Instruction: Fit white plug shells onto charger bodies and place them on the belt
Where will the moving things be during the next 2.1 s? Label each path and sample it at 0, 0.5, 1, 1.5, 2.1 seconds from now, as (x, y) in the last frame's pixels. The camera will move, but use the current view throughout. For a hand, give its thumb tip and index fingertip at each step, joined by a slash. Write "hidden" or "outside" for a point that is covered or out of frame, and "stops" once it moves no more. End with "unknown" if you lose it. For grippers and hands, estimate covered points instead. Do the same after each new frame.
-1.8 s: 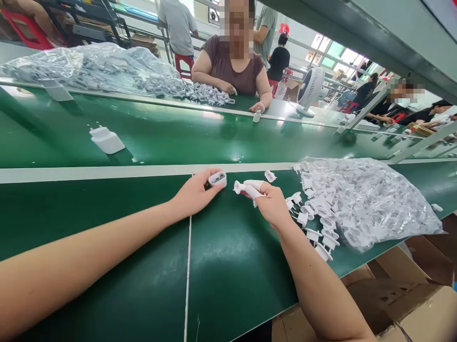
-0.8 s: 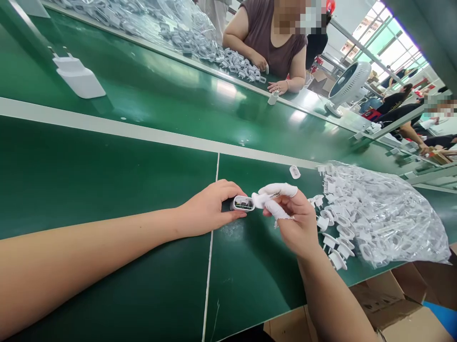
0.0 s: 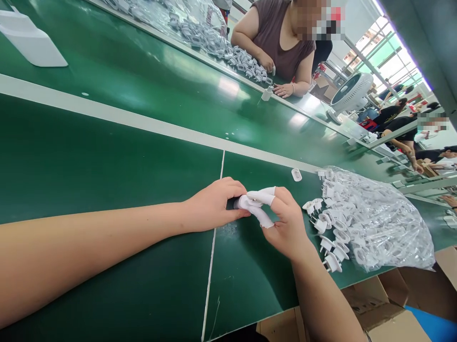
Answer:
white charger body: (241, 203) (240, 204) (247, 204) (257, 209) (252, 215)
white two-pin plug shell: (246, 201) (246, 202) (252, 203) (261, 217) (250, 229)
left hand: (253, 214)/(251, 207) (253, 213)/(249, 208) (250, 209)/(250, 204) (244, 205)/(270, 193) (247, 200)/(266, 198)
right hand: (256, 205)/(249, 196) (254, 201)/(247, 198) (249, 207)/(256, 185) (262, 213)/(266, 203) (260, 217)/(260, 207)

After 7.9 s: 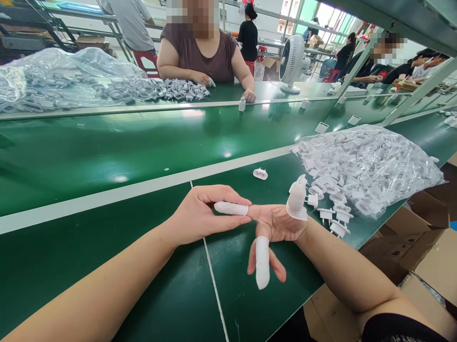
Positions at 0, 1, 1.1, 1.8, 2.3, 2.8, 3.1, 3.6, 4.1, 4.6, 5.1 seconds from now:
left hand: (248, 219)/(252, 207) (242, 218)/(252, 210) (241, 217)/(251, 211) (237, 212)/(245, 208) (239, 216)/(251, 214) (226, 186)/(233, 171) (249, 213)/(253, 203) (235, 212)/(237, 213) (224, 201)/(237, 192) (215, 183)/(222, 185) (217, 186)/(220, 186)
right hand: (266, 182)/(217, 221) (278, 179)/(217, 219) (278, 179)/(217, 220) (277, 179)/(219, 216) (267, 178)/(217, 219) (298, 170)/(239, 168) (302, 169)/(239, 170) (307, 168)/(233, 177) (262, 187)/(241, 181) (272, 166)/(271, 157) (267, 172)/(261, 170)

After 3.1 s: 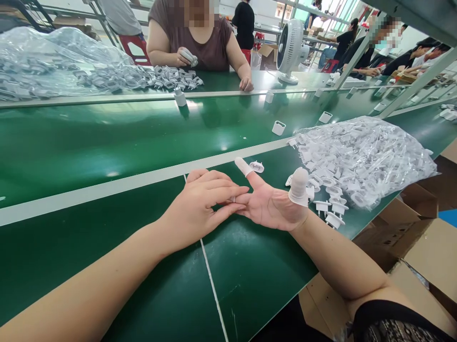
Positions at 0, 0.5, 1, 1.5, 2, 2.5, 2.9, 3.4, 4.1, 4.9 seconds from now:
white charger body: (278, 128) (278, 128) (278, 128) (278, 128) (278, 128) (278, 128) (235, 141) (196, 234) (192, 226) (188, 228)
white two-pin plug shell: (256, 167) (256, 167) (256, 167) (256, 167) (257, 167) (254, 171) (260, 168) (217, 209) (178, 229) (168, 234)
left hand: (243, 206)/(247, 196) (228, 206)/(231, 206) (216, 194)/(229, 184) (207, 176)/(214, 178) (210, 179)/(213, 179) (237, 145)/(218, 132) (230, 146)/(224, 133) (227, 222)/(222, 190) (227, 222)/(227, 217) (226, 221)/(228, 217)
right hand: (297, 160)/(233, 163) (302, 158)/(226, 170) (256, 179)/(235, 173) (267, 159)/(267, 149) (262, 164)/(256, 163) (252, 177)/(245, 166) (255, 168)/(250, 168) (228, 201)/(235, 191) (219, 210)/(214, 211) (219, 209)/(216, 212)

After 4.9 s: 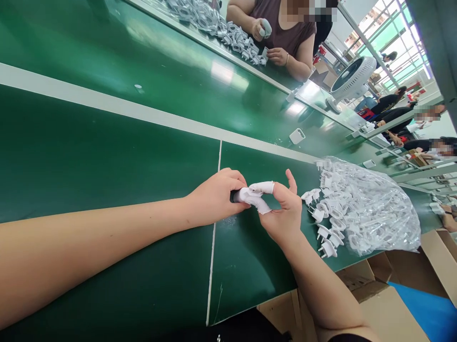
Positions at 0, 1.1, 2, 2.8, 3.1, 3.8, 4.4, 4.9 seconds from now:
white charger body: (241, 197) (218, 94) (110, 35) stops
white two-pin plug shell: (246, 195) (216, 82) (200, 64) (200, 64) (200, 64) (200, 64) (200, 64) hidden
white two-pin plug shell: hidden (301, 190) (275, 185) (265, 184) (271, 184) stops
left hand: (251, 206)/(251, 202) (217, 107)/(201, 82) (268, 189)/(270, 183) (265, 190)/(266, 181) (263, 189)/(271, 176) (264, 187)/(269, 183) (264, 187)/(271, 183) (265, 190)/(273, 184)
right hand: (254, 192)/(252, 194) (302, 197)/(298, 184) (274, 197)/(280, 173) (269, 191)/(274, 176) (276, 189)/(279, 177) stops

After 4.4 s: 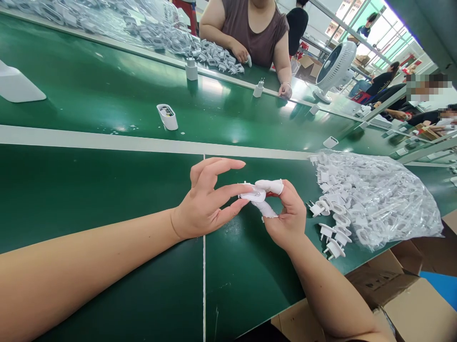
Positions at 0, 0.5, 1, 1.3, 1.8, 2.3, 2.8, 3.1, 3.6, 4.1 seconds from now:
white charger body: (168, 117) (168, 117) (117, 99) (205, 172) (226, 216) (213, 220) (211, 221) (212, 222) (198, 165) (164, 113)
white two-pin plug shell: (253, 194) (253, 193) (284, 203) (276, 208) (246, 200) (214, 218) (211, 219) (213, 222) (192, 162) (161, 101)
left hand: (245, 196)/(252, 191) (247, 199)/(254, 192) (159, 98)/(142, 96) (219, 176)/(213, 158) (236, 228)/(235, 202) (233, 224)/(234, 219) (234, 224)/(234, 219) (235, 223)/(233, 219) (215, 166)/(207, 155) (179, 113)/(146, 86)
right hand: (259, 197)/(256, 185) (257, 198)/(257, 186) (264, 194)/(264, 170) (257, 204)/(264, 181) (250, 205)/(256, 201) (233, 216)/(219, 208) (233, 213)/(228, 213) (240, 215)/(232, 218) (241, 201)/(242, 180) (251, 200)/(243, 191)

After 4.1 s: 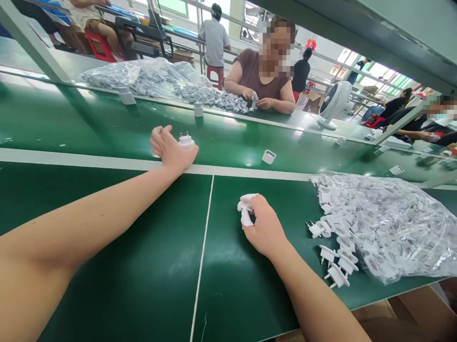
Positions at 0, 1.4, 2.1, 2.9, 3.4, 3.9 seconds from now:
white charger body: (186, 145) (71, 145) stops
white two-pin plug shell: (185, 139) (63, 136) (63, 136) (63, 136) (63, 136) hidden
white charger body: (268, 157) (217, 223) (211, 224) (212, 215) (205, 216) (208, 216)
white two-pin plug shell: (245, 203) (226, 219) (220, 222) (225, 210) (220, 231) (227, 230)
left hand: (198, 144)/(179, 128) (230, 232)/(232, 226) (229, 231)/(231, 229) (226, 221)/(232, 211) (216, 222)/(229, 209) (210, 229)/(231, 205)
right hand: (246, 213)/(240, 205) (237, 218)/(227, 213) (235, 220)/(225, 222) (230, 224)/(237, 195) (232, 223)/(224, 211) (233, 225)/(225, 215)

